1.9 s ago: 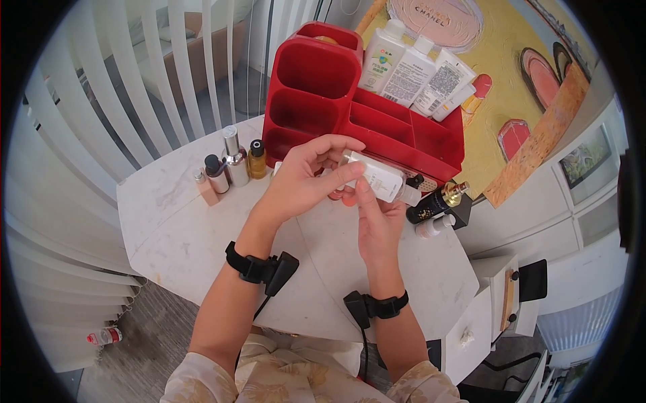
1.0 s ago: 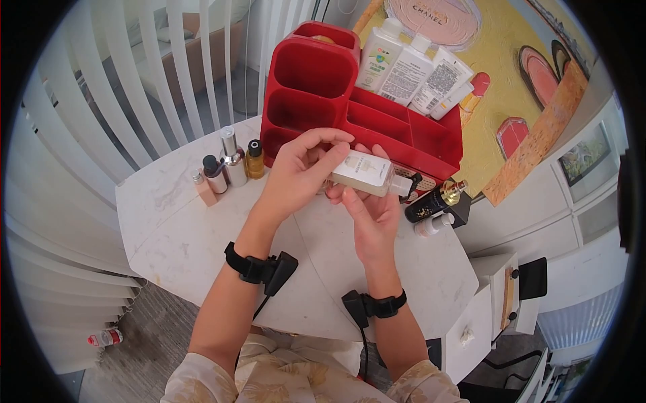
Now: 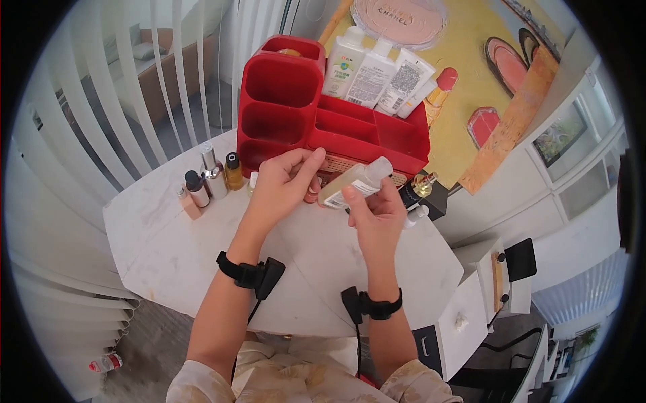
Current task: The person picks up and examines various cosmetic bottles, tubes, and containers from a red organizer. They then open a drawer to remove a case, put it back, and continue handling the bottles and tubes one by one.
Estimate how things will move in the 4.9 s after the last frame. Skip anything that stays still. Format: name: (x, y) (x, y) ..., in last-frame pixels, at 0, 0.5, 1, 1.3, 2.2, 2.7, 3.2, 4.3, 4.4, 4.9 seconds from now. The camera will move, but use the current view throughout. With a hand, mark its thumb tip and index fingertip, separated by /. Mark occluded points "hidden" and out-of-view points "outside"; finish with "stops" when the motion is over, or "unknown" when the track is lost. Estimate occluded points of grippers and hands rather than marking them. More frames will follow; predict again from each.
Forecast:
small clear bottle with white label: (354, 184) (395, 207) (383, 205) stops
small white UV sunscreen tube: (417, 99) (417, 99) (417, 99) (417, 99) (418, 98) (449, 77) (349, 161) (327, 177) (327, 178) (337, 170)
left hand: (322, 153)/(325, 167) (323, 153)/(327, 170) (324, 155)/(328, 170) (324, 155)/(328, 171) (325, 158)/(329, 174) (326, 159)/(331, 170) (330, 161)/(343, 167) (343, 198)/(335, 207) (340, 199)/(335, 208) (351, 193)/(348, 177)
right hand: (342, 191)/(360, 171) (390, 210)/(403, 203) (388, 208)/(402, 195) (399, 202)/(413, 187) (425, 89)/(434, 77) (472, 67)/(470, 70) (386, 129)/(373, 129) (333, 181)/(321, 138) (332, 184)/(323, 144) (334, 179)/(338, 144)

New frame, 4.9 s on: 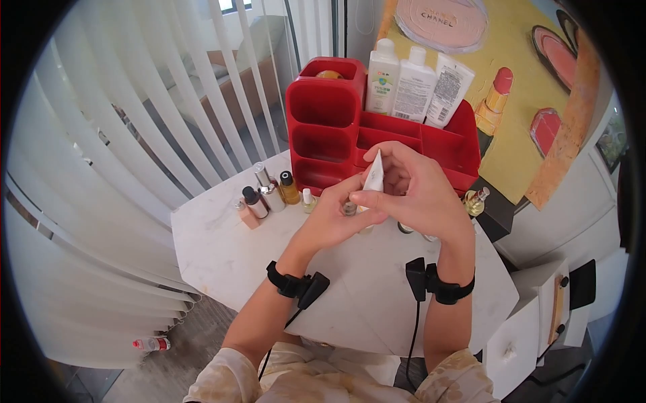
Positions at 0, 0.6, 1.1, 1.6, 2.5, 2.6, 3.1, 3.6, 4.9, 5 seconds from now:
small white UV sunscreen tube: (371, 188) (277, 217) (282, 197) (290, 202) stops
large white face wash tube: (448, 91) (448, 91) (448, 91) (448, 91) (450, 105) (450, 105) (480, 69) (429, 120) (353, 174) (355, 176)
left hand: (386, 211)/(385, 195) (296, 234)/(281, 222) (301, 215)/(282, 191) (341, 168)/(333, 139) (473, 98)/(462, 62) (472, 98)/(462, 64) (507, 55)/(481, 13) (421, 57)/(437, 66) (315, 155)/(373, 158) (318, 157)/(376, 163)
right hand: (363, 198)/(370, 163) (410, 201)/(413, 156) (430, 198)/(430, 159) (517, 151)/(510, 143) (553, 155)/(544, 152) (552, 152)/(544, 150) (545, 141)/(540, 129) (454, 153)/(446, 123) (364, 161)/(383, 117) (365, 162)/(383, 117)

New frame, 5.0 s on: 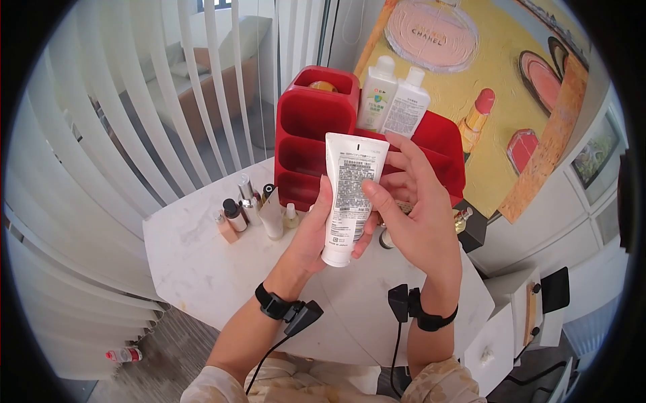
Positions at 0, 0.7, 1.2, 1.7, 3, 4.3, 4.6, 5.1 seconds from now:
large white face wash tube: (350, 195) (354, 204) (354, 206) (338, 198) (350, 203) (373, 228) stops
left hand: (314, 175)/(373, 184) (323, 181)/(369, 185) (321, 183)/(370, 193) (312, 176)/(358, 178) (311, 188)/(365, 200) (377, 227)/(393, 248) (379, 227)/(392, 246) (386, 243)/(389, 241)
right hand: (369, 185)/(388, 140) (375, 183)/(382, 149) (371, 187)/(377, 149) (370, 216)/(364, 195) (384, 171)/(386, 146) (373, 180)/(352, 170) (374, 173)/(348, 174) (376, 160)/(353, 184)

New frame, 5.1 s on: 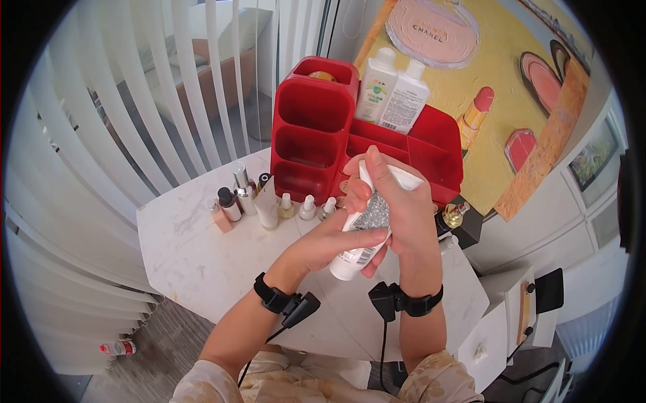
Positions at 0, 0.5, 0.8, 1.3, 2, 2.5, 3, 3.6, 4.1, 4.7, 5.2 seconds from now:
large white face wash tube: (371, 217) (373, 222) (375, 224) (367, 212) (361, 195) (359, 198) (357, 198) (374, 216) (377, 208) (305, 267) (228, 220)
left hand: (383, 234)/(385, 232) (386, 239)/(386, 241) (387, 247)/(389, 239) (384, 231)/(385, 226) (369, 217)/(358, 184) (375, 217)/(360, 180) (374, 217)/(360, 182) (383, 225)/(374, 189) (391, 240)/(385, 211) (310, 287)/(300, 266) (235, 229)/(222, 222)
right hand: (374, 147)/(350, 173) (386, 142)/(375, 192) (395, 146)/(396, 201) (387, 142)/(355, 157) (337, 178)/(354, 159) (345, 173)/(352, 169) (345, 173)/(348, 165) (353, 197)/(349, 184) (369, 168)/(364, 171) (386, 238)/(375, 216) (467, 217)/(447, 210)

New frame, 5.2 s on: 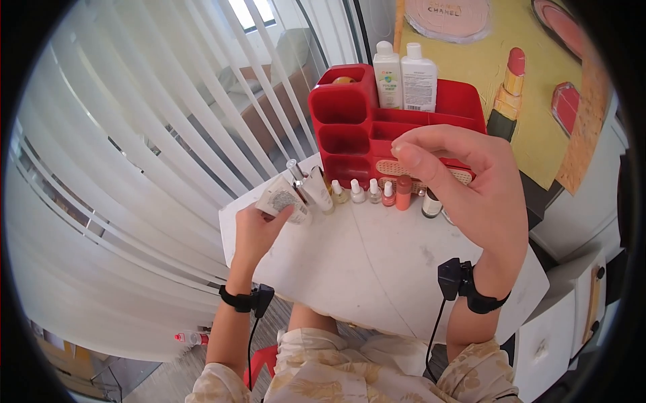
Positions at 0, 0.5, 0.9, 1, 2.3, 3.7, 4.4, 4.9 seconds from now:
wide white bottle with black text: (419, 81) (419, 81) (419, 81) (419, 81) (360, 119) (363, 218) (364, 219) (385, 226)
left hand: (289, 209)/(280, 206) (275, 181)/(258, 171) (379, 83)/(358, 57) (393, 70)/(373, 33) (342, 60)/(310, 38) (318, 191)/(338, 186) (320, 190)/(341, 187) (345, 213)/(360, 193)
right hand: (409, 152)/(403, 153) (497, 110)/(480, 105) (537, 104)/(524, 86) (535, 105)/(524, 87) (385, 138)/(378, 106) (365, 229)/(356, 220) (367, 229)/(358, 220) (392, 210)/(355, 232)

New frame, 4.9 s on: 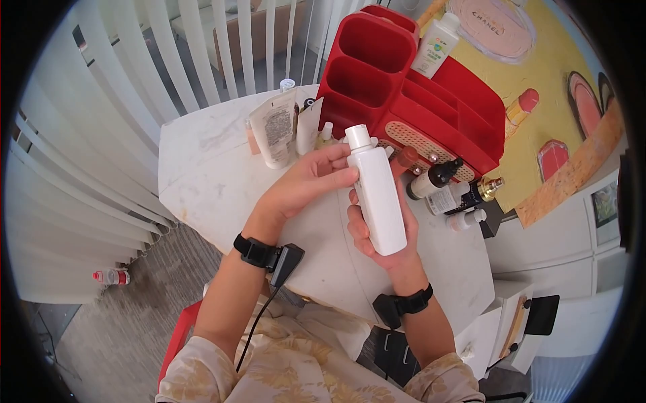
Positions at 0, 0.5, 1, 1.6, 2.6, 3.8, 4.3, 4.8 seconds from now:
wide white bottle with black text: (378, 195) (363, 206) (367, 205) (364, 207) (288, 149) (329, 146) stops
left hand: (357, 171)/(366, 150) (360, 170)/(353, 170) (354, 161)/(350, 172) (368, 193)/(372, 183) (310, 160)/(289, 128) (362, 100)/(347, 78) (454, 48)/(434, 17) (461, 55)/(441, 19)
right hand: (400, 182)/(354, 196) (401, 179)/(336, 187) (400, 178)/(344, 177) (399, 178)/(344, 179) (389, 183)/(364, 197) (405, 178)/(371, 178) (409, 178)/(373, 201) (412, 178)/(379, 198)

